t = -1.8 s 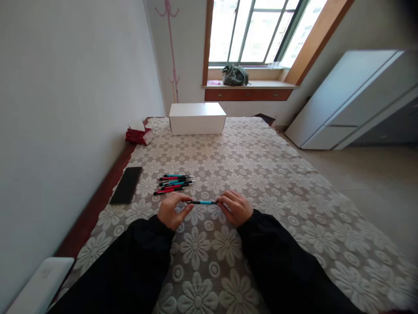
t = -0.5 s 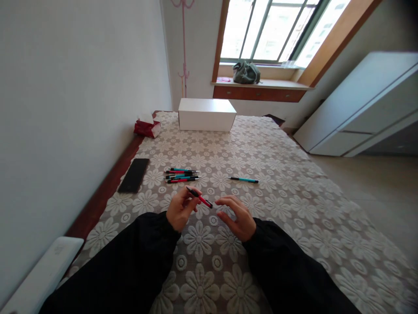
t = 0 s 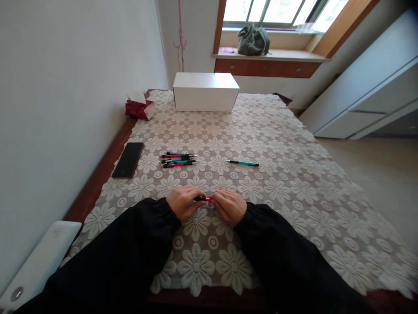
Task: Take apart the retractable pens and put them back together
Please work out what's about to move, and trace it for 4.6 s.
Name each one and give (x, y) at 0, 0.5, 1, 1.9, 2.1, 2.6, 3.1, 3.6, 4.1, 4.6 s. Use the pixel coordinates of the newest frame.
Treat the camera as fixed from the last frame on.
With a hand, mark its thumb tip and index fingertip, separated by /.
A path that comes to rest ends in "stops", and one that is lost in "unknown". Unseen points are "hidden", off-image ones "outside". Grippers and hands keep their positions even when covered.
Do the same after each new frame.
red pen barrel: (210, 200) (209, 206) (213, 200) (214, 201) (213, 201) (213, 201) (223, 191) (228, 187) (233, 183) (233, 183)
left hand: (205, 204)/(204, 201) (204, 204)/(201, 208) (206, 204)/(206, 200) (206, 205)/(206, 200) (205, 203)/(205, 201) (205, 203)/(205, 201) (201, 197)/(201, 197) (202, 199)/(202, 197) (199, 196)/(202, 195) (195, 195)/(199, 193)
right hand: (211, 202)/(209, 203) (209, 205)/(215, 210) (210, 203)/(210, 201) (212, 202)/(209, 201) (211, 203)/(207, 200) (210, 204)/(207, 201) (221, 191)/(217, 191) (218, 195)/(212, 189) (218, 195)/(215, 198) (220, 194)/(218, 196)

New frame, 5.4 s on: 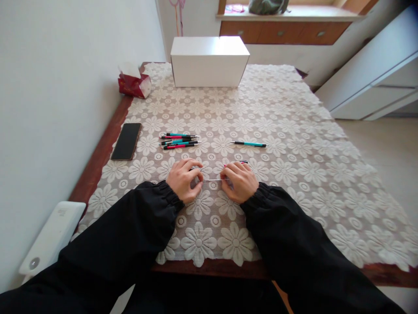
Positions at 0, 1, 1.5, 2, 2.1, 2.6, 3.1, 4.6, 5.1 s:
red pen barrel: (239, 162) (226, 172) (236, 166) (243, 165) stops
left hand: (201, 184)/(201, 183) (193, 173)/(197, 172) (202, 186)/(201, 181) (204, 186)/(205, 181) (205, 185)/(206, 181) (212, 188)/(211, 181) stops
right hand: (223, 180)/(222, 181) (231, 172)/(224, 174) (235, 169)/(228, 167) (225, 173)/(224, 175) (224, 173)/(224, 175) (215, 181)/(216, 181) (214, 186)/(214, 187) stops

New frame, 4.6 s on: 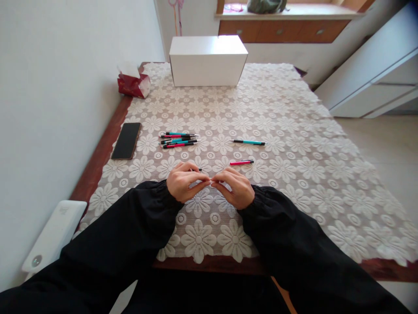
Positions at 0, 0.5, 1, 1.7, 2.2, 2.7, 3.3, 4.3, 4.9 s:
red pen barrel: (242, 163) (242, 163) (242, 163) (242, 163) (242, 163) (242, 163) (242, 163) (222, 172) (216, 179)
left hand: (210, 183)/(208, 180) (210, 183)/(208, 179) (210, 184)/(208, 177) (207, 180)/(206, 177) (208, 181)/(206, 177) (208, 179)/(208, 178) (209, 180)/(210, 179) (203, 177)/(204, 177) (210, 184)/(207, 182)
right hand: (213, 184)/(212, 184) (214, 182)/(213, 184) (214, 183)/(213, 184) (215, 182)/(215, 183) (215, 182)/(215, 184) (216, 182)/(217, 184) (215, 183)/(217, 185) (220, 174)/(220, 173) (213, 184)/(211, 182)

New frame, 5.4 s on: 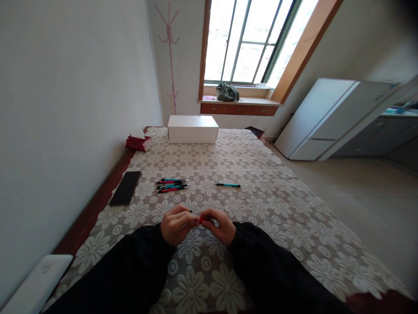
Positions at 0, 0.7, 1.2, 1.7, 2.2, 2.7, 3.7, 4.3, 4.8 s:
red pen barrel: (204, 221) (220, 204) (217, 203) (218, 202) (220, 204) (217, 204) (210, 212) stops
white ink refill: hidden (209, 219) (209, 219) (209, 219) (209, 219) (210, 218) (201, 213) stops
left hand: (197, 223)/(199, 221) (192, 227)/(196, 221) (192, 228)/(197, 219) (192, 228)/(197, 219) (192, 226)/(194, 221) (198, 221)/(198, 222) (192, 213)/(193, 214) stops
right hand: (201, 223)/(200, 222) (224, 200)/(222, 195) (223, 198)/(224, 194) (224, 200)/(224, 196) (221, 202)/(220, 198) (220, 205)/(216, 203) (208, 214)/(203, 207) (207, 215)/(204, 213) (207, 215)/(204, 212)

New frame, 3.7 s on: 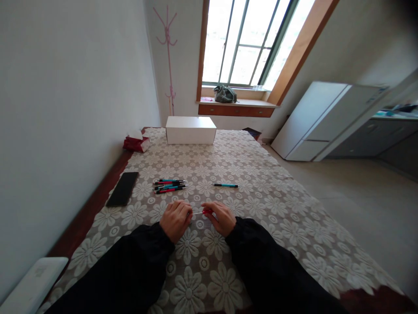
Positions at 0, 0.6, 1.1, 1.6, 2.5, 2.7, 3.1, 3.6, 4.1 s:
left hand: (190, 213)/(191, 214) (190, 214)/(190, 216) (190, 214)/(191, 214) (193, 218)/(195, 216) (194, 218)/(196, 215) (195, 219)/(195, 216) (188, 227)/(189, 221) (190, 223)/(190, 223) (190, 221)/(190, 221)
right hand: (206, 213)/(201, 207) (205, 215)/(202, 213) (205, 215)/(202, 212) (204, 215)/(201, 211) (202, 219)/(198, 219) (201, 219)/(198, 219) (204, 217)/(204, 219) stops

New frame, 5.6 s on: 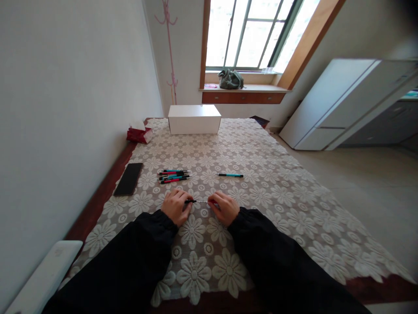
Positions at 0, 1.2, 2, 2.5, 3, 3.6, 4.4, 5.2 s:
black pen grip section: (191, 201) (195, 204) (198, 206) (199, 206) (198, 205) (197, 205) (199, 202) (196, 198)
left hand: (191, 204)/(192, 202) (194, 206)/(196, 205) (198, 209)/(200, 207) (199, 209)/(200, 206) (199, 208)/(200, 206) (198, 208)/(199, 206) (194, 201)/(192, 205) (193, 200)/(192, 199)

